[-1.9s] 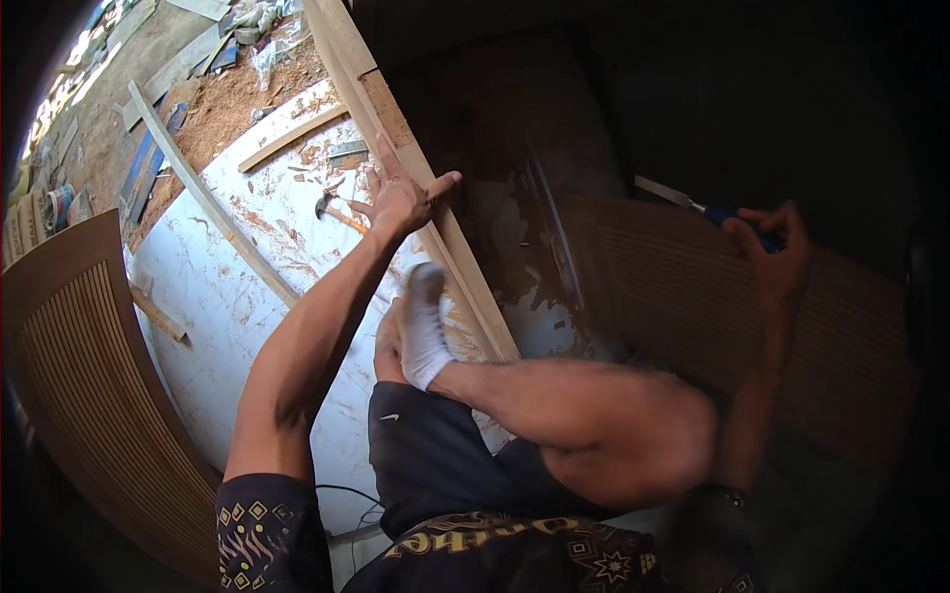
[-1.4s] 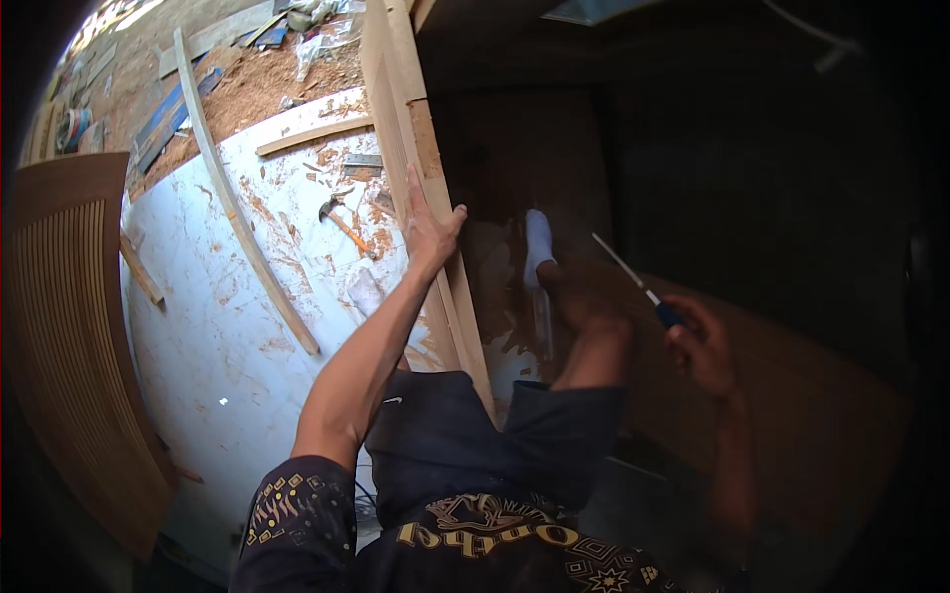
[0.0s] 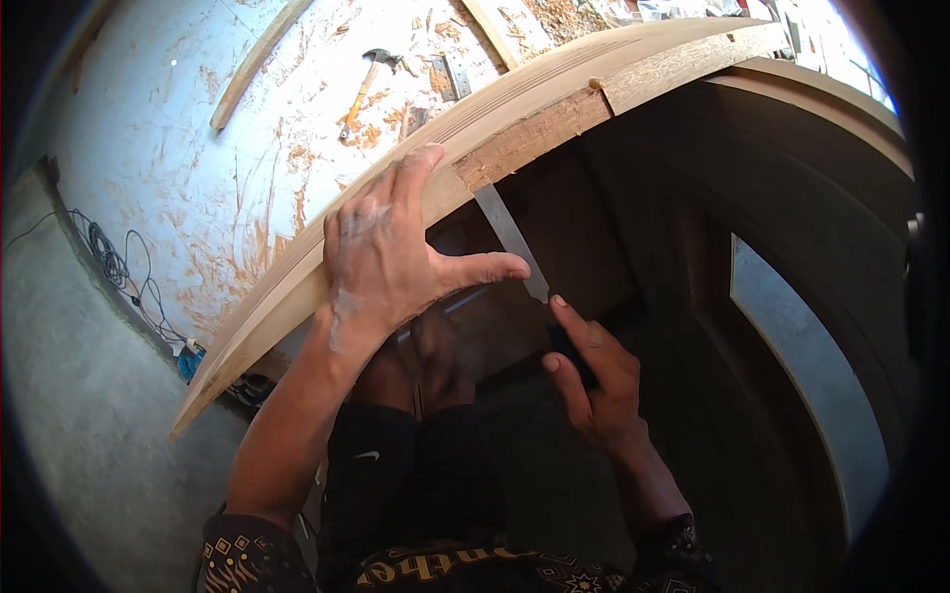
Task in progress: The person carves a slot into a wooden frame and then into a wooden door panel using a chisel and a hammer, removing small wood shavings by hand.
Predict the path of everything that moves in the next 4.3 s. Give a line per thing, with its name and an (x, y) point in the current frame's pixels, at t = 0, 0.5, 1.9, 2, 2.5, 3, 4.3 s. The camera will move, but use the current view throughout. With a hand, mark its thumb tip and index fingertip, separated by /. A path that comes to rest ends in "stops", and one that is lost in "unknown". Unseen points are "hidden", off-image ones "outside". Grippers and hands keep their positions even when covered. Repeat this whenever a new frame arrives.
blue-handled chisel: (536, 282) (538, 281) (596, 281) (596, 276) (606, 261) (662, 78) (574, 200)
slatted wooden door panel: (408, 148) (405, 159) (412, 128) (416, 117) (405, 120) (389, 131) (406, 110)
left hand: (516, 268)/(429, 149) (523, 278)/(436, 149) (485, 190)/(471, 141) (479, 177)/(469, 136) (467, 153)/(454, 157) (432, 227)/(425, 185) (457, 185)/(449, 176)
right hand: (553, 352)/(557, 299) (562, 353)/(559, 299) (598, 349)/(606, 306) (602, 345)/(608, 303) (610, 332)/(619, 281) (539, 153)/(605, 157) (549, 284)/(573, 221)

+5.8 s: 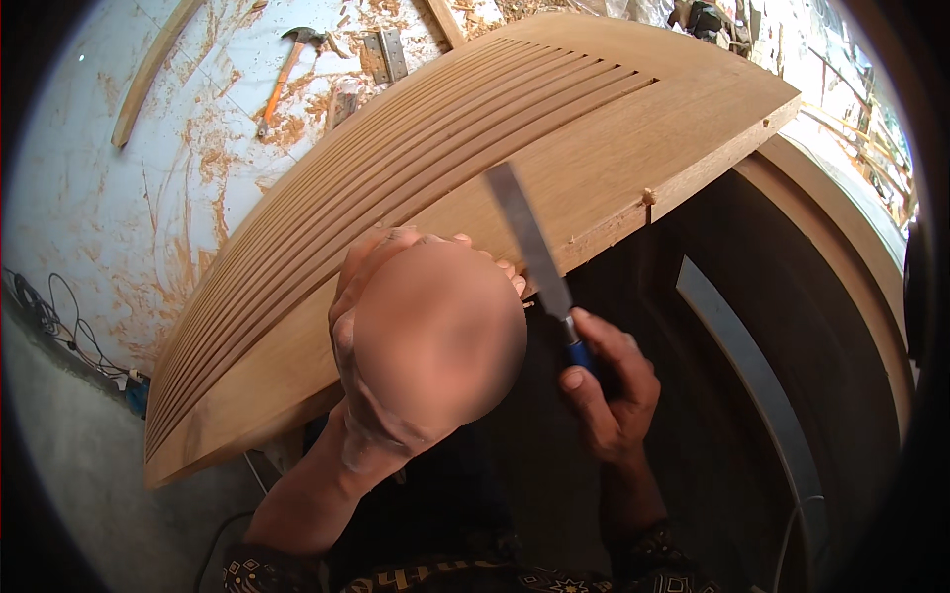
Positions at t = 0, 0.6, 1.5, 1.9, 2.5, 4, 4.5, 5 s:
blue-handled chisel: (552, 289) (611, 289) (661, 151) (654, 126) (649, 120) (673, 159) (595, 306) (594, 304)
slatted wooden door panel: (416, 185) (399, 195) (354, 206) (348, 214) (352, 214) (344, 214) (344, 211) (336, 216)
left hand: (499, 273)/(498, 275) (493, 280)/(490, 280) (485, 300)/(474, 284) (470, 316)/(454, 299) (463, 321)/(454, 301) (472, 304)/(464, 306) (462, 308)/(460, 303) (465, 303)/(470, 290)
right hand: (570, 366)/(583, 312) (597, 371)/(626, 319) (538, 257)/(598, 235) (548, 250)/(599, 215) (554, 246)/(596, 207) (606, 274)/(644, 221) (644, 375)/(616, 328) (638, 385)/(622, 328)

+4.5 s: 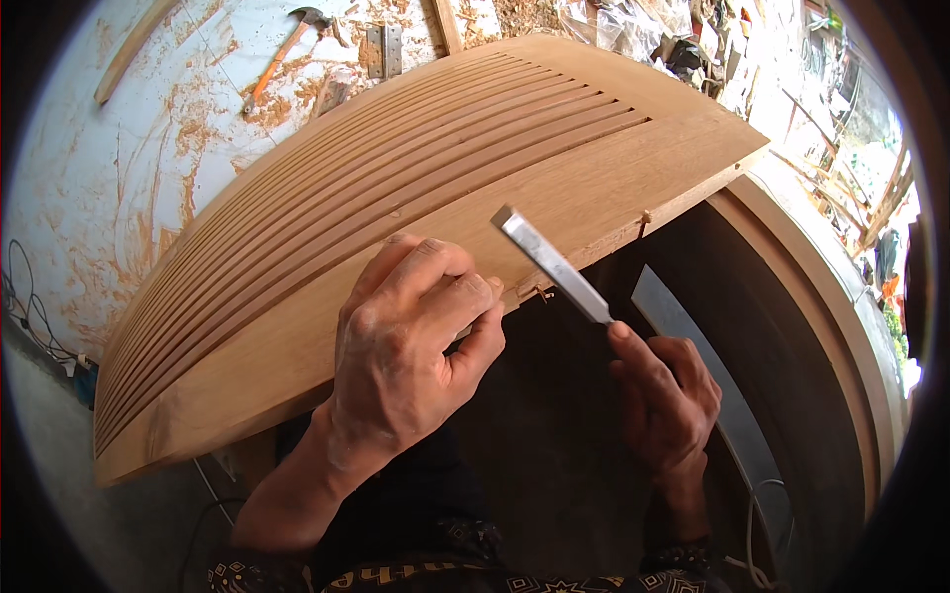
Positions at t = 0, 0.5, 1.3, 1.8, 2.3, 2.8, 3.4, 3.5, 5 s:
blue-handled chisel: (591, 304) (595, 300) (633, 272) (588, 271) (554, 286) (560, 280) (563, 279) (558, 285) (522, 298)
slatted wooden door panel: (378, 196) (368, 200) (380, 192) (461, 171) (476, 179) (460, 188) (450, 192) (452, 193) (394, 200)
left hand: (483, 299)/(488, 293) (488, 294)/(497, 282) (496, 305)/(499, 273) (522, 269)/(532, 267) (519, 271)/(525, 266) (512, 271)/(521, 268) (507, 279)/(512, 274) (505, 279)/(506, 273) (482, 293)/(482, 283)
right hand: (628, 364)/(614, 320) (628, 370)/(624, 319) (637, 346)/(656, 299) (595, 336)/(611, 286) (573, 343)/(587, 293) (573, 342)/(584, 295) (574, 344)/(586, 296) (575, 347)/(585, 298) (518, 349)/(536, 315)

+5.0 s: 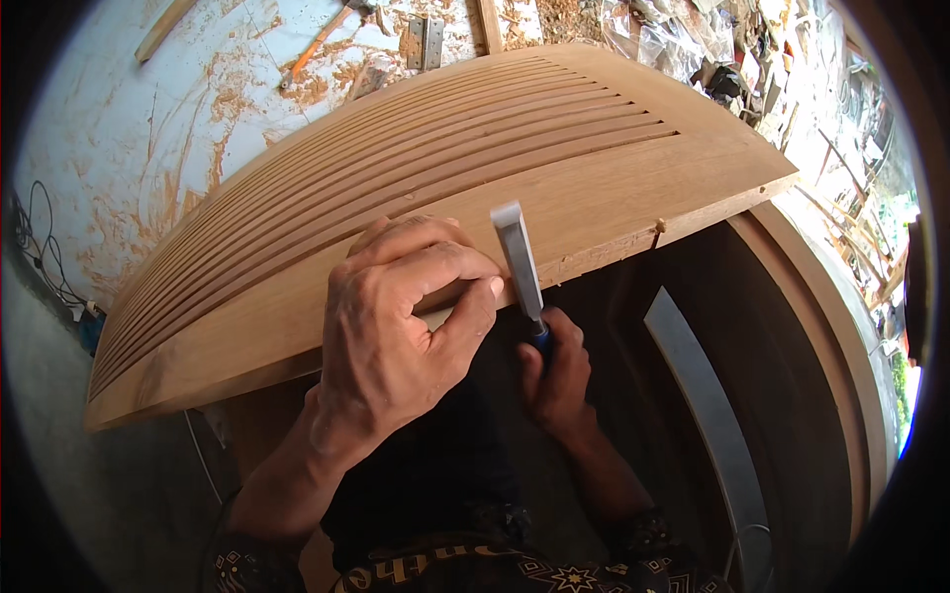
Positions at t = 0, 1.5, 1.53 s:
blue-handled chisel: (530, 301) (662, 200) (664, 200)
slatted wooden door panel: (408, 181) (371, 192) (372, 192)
left hand: (485, 284)/(486, 274) (459, 341)/(493, 277) (459, 341)/(495, 280)
right hand: (519, 352)/(542, 319) (520, 285)/(596, 276) (520, 284)/(596, 276)

